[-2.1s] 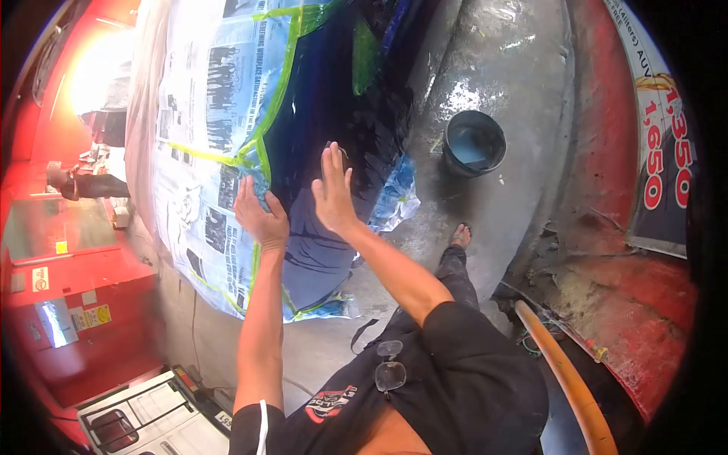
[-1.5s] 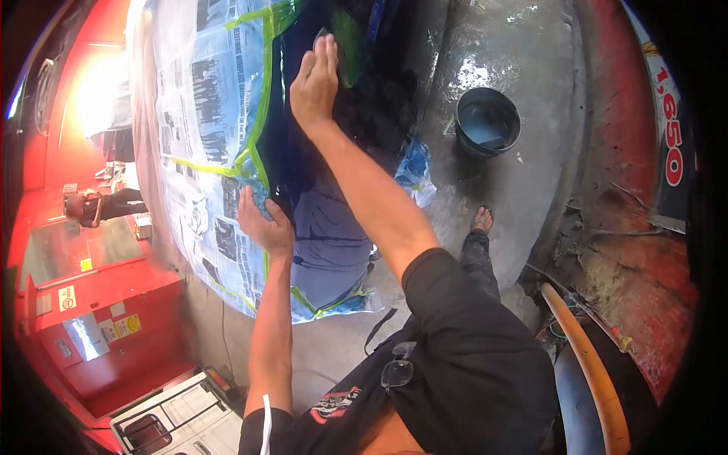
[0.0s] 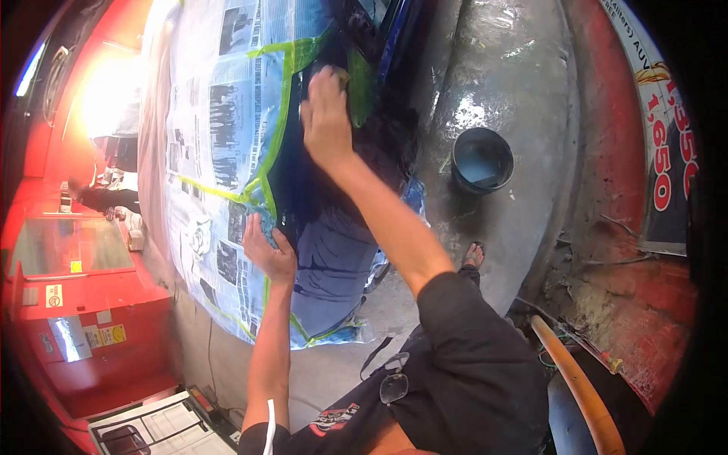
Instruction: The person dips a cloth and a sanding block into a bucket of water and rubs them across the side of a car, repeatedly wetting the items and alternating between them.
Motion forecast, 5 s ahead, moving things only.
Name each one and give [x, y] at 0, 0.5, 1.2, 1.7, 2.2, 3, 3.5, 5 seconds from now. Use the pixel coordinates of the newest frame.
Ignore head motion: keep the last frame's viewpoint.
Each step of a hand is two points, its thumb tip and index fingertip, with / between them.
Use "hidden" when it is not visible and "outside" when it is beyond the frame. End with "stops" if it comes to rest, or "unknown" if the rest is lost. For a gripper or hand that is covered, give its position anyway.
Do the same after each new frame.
sanding block with gray sandpaper: [332, 81] [344, 47] [333, 78] [316, 81] [281, 189] [309, 134] [318, 156] [346, 202]
right hand: [304, 108]/[317, 78] [320, 61]/[337, 42] [312, 110]/[315, 81] [305, 122]/[294, 97] [290, 203]/[272, 184] [302, 178]/[293, 148] [301, 180]/[306, 144] [341, 221]/[342, 194]

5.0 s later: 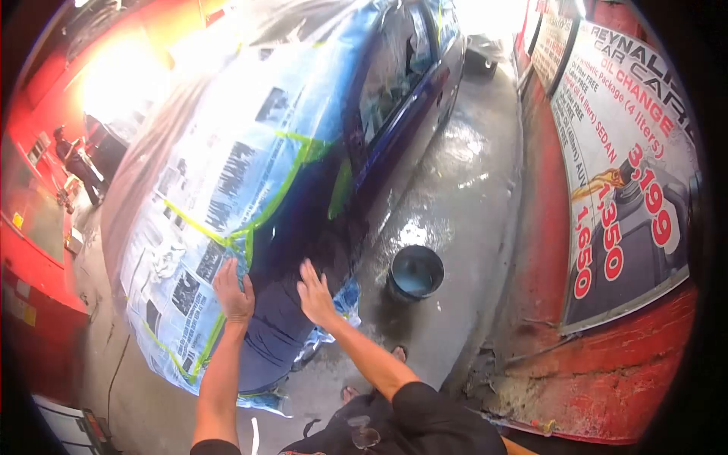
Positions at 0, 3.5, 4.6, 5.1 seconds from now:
blue cloth: [241, 271] hidden [293, 210] hidden
sanding block with gray sandpaper: [308, 272] [328, 290] [273, 303] [273, 295]
left hand: [244, 275]/[234, 259] [319, 198]/[315, 186] [299, 203]/[290, 199] [299, 207]/[289, 203]
right hand: [301, 285]/[306, 265] [311, 290]/[317, 275] [255, 309]/[266, 288] [253, 306]/[263, 284]

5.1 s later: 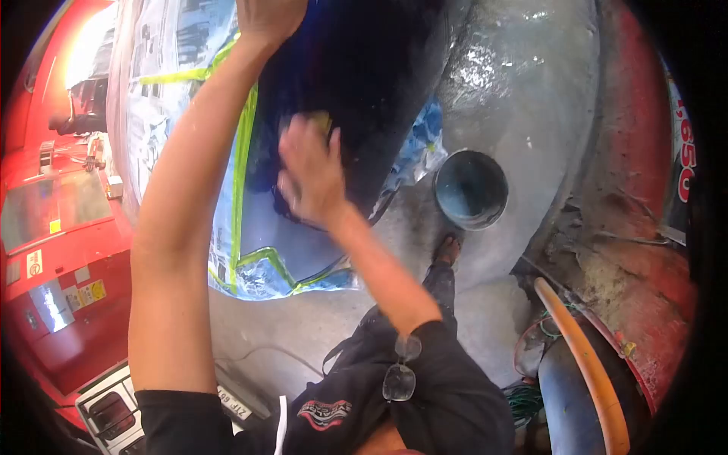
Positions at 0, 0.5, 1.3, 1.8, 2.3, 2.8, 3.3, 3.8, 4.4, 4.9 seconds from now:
sanding block with gray sandpaper: [313, 130] [376, 38] [387, 3] [384, 8] outside outside [314, 127] [357, 60] [384, 36] [345, 129]
right hand: [283, 159]/[288, 114] [362, 59]/[371, 31] [366, 15]/outside [367, 4]/outside [337, 3]/outside [376, 3]/outside [287, 170]/[290, 131] [325, 94]/[339, 54] [342, 57]/[372, 30] [312, 141]/[335, 101]

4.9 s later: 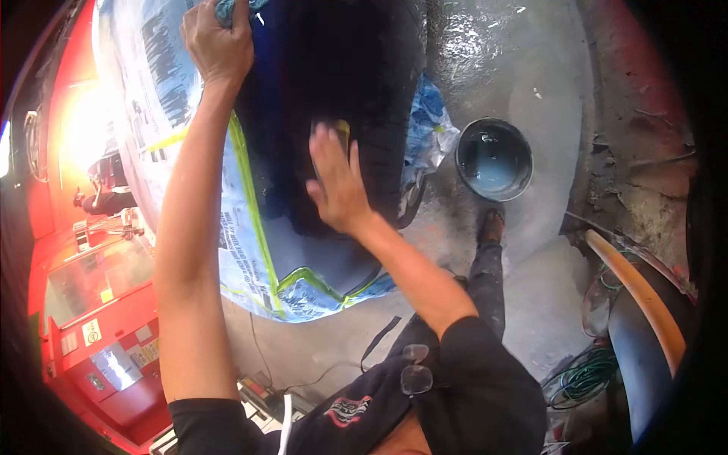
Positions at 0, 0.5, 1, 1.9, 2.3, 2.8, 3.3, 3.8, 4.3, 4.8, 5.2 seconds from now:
blue cloth: [232, 9] [230, 13] [226, 15] outside stops
sanding block with gray sandpaper: [332, 138] [350, 162] [372, 126] [380, 44] [386, 32] outside [362, 0] [363, 0] outside [351, 5] outside
left hand: outside [266, 2]/[229, 1] [255, 3]/[224, 8] outside outside outside outside stops
right hand: [306, 159]/[313, 116] [331, 186]/[331, 149] [363, 141]/[361, 112] [359, 58]/[366, 33] [369, 38]/[375, 16] outside [341, 24]/outside [356, 10]/outside outside [337, 18]/outside outside

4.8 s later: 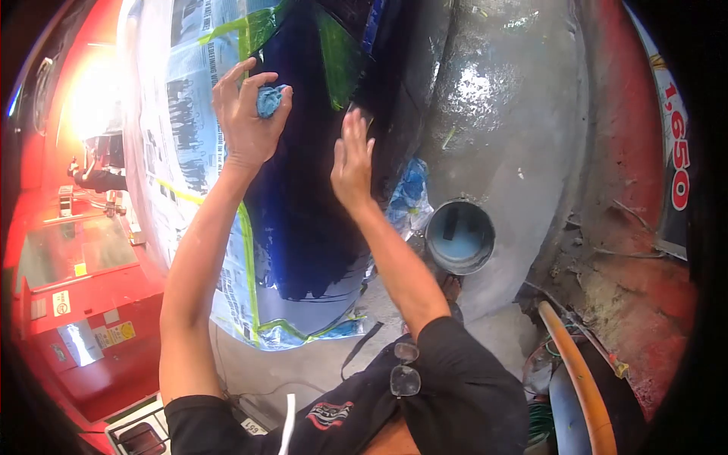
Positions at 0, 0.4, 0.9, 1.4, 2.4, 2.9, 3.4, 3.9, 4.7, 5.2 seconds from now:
sanding block with gray sandpaper: [358, 121] [365, 95] [373, 80] [355, 117] [358, 133] [379, 77] [386, 176] [375, 96] [377, 94] [375, 90]
right hand: [343, 132]/[352, 106] [354, 103]/[360, 80] [356, 97]/[364, 75] [343, 127]/[351, 102] [332, 141]/[355, 113] [345, 95]/[367, 68] [390, 176]/[389, 153] [354, 99]/[366, 81] stops

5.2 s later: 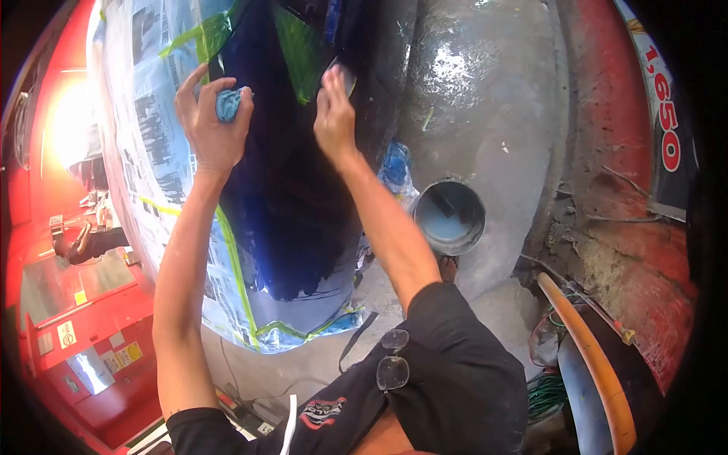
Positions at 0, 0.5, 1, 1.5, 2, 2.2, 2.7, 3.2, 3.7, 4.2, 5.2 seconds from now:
sanding block with gray sandpaper: [340, 78] [366, 78] [357, 57] [370, 102] [375, 92] [374, 91] [364, 57] [351, 73] [340, 84] [340, 63] [348, 67]
left hand: [244, 91]/[231, 80] [246, 90]/[233, 78] [246, 90]/[234, 80] [246, 89]/[236, 79] [246, 88]/[238, 78] [246, 89]/[236, 79] [247, 89]/[237, 79] [247, 90]/[236, 81] [248, 91]/[236, 87] [244, 91]/[232, 87] [249, 91]/[232, 98]
right hand: [322, 95]/[327, 74] [348, 83]/[352, 66] [342, 77]/[345, 57] [348, 109]/[358, 92] [360, 93]/[367, 79] [355, 100]/[363, 83] [341, 71]/[346, 53] [323, 94]/[333, 72] [326, 94]/[327, 70] [335, 86]/[327, 59] [319, 82]/[335, 61]

